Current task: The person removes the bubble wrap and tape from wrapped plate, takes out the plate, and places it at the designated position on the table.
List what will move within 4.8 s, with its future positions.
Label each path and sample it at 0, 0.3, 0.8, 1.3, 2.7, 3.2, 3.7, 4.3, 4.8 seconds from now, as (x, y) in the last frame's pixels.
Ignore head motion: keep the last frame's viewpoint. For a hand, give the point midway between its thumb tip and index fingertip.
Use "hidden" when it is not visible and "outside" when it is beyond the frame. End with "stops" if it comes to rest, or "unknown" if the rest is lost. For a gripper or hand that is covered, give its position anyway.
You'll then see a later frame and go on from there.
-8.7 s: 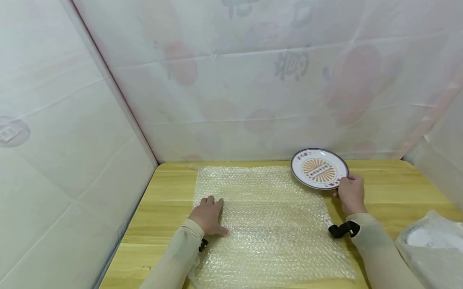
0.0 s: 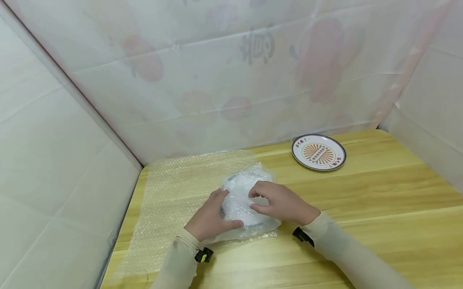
right hand: (257, 205) (258, 209) (259, 213) (262, 215) (264, 213) (265, 212) (267, 211) (269, 209) (268, 205)

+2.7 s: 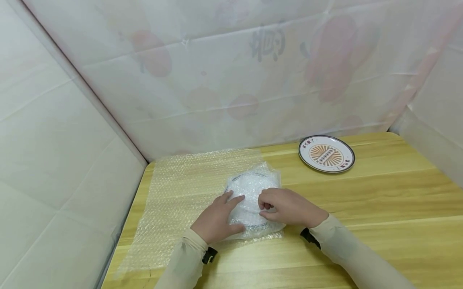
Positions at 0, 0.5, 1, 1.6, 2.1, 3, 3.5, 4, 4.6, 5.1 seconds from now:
left hand: (252, 213) (251, 212) (253, 209) (247, 206) (245, 204) unknown
right hand: (269, 213) (271, 213) (272, 212) (275, 209) (274, 205) (272, 195) (288, 185) (283, 199) (292, 203) (289, 209)

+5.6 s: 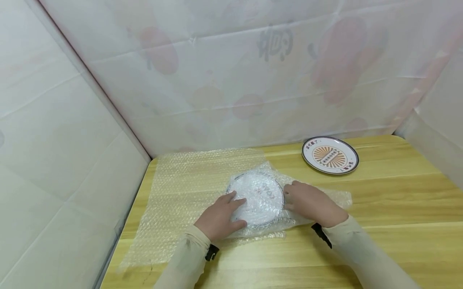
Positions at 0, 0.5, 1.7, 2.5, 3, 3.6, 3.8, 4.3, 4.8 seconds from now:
left hand: (252, 213) (253, 213) (277, 212) (281, 211) (278, 214) (280, 215) (278, 211) (277, 209) (267, 197)
right hand: (293, 205) (287, 206) (286, 208) (286, 209) (287, 210) (285, 213) (285, 212) (286, 211) (283, 214)

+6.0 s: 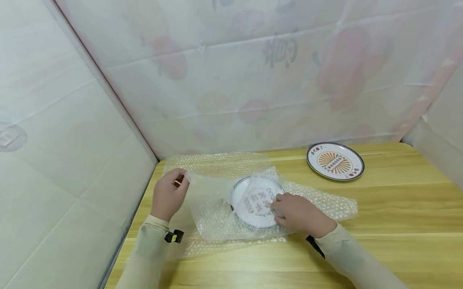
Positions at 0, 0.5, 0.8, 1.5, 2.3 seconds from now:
left hand: (195, 176) (187, 180) (184, 188) (177, 173) (240, 205)
right hand: (282, 217) (276, 210) (276, 211) (276, 211) (279, 215)

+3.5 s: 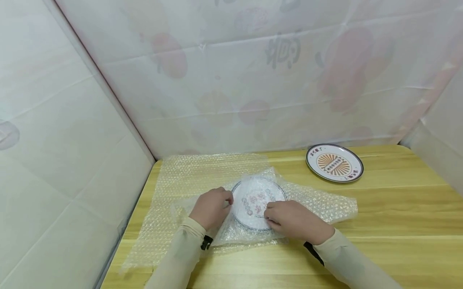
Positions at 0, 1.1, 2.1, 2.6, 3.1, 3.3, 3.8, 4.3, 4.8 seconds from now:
left hand: (237, 206) (223, 182) (242, 213) (255, 208) (250, 184) (242, 182) (228, 186) (194, 177) (196, 181)

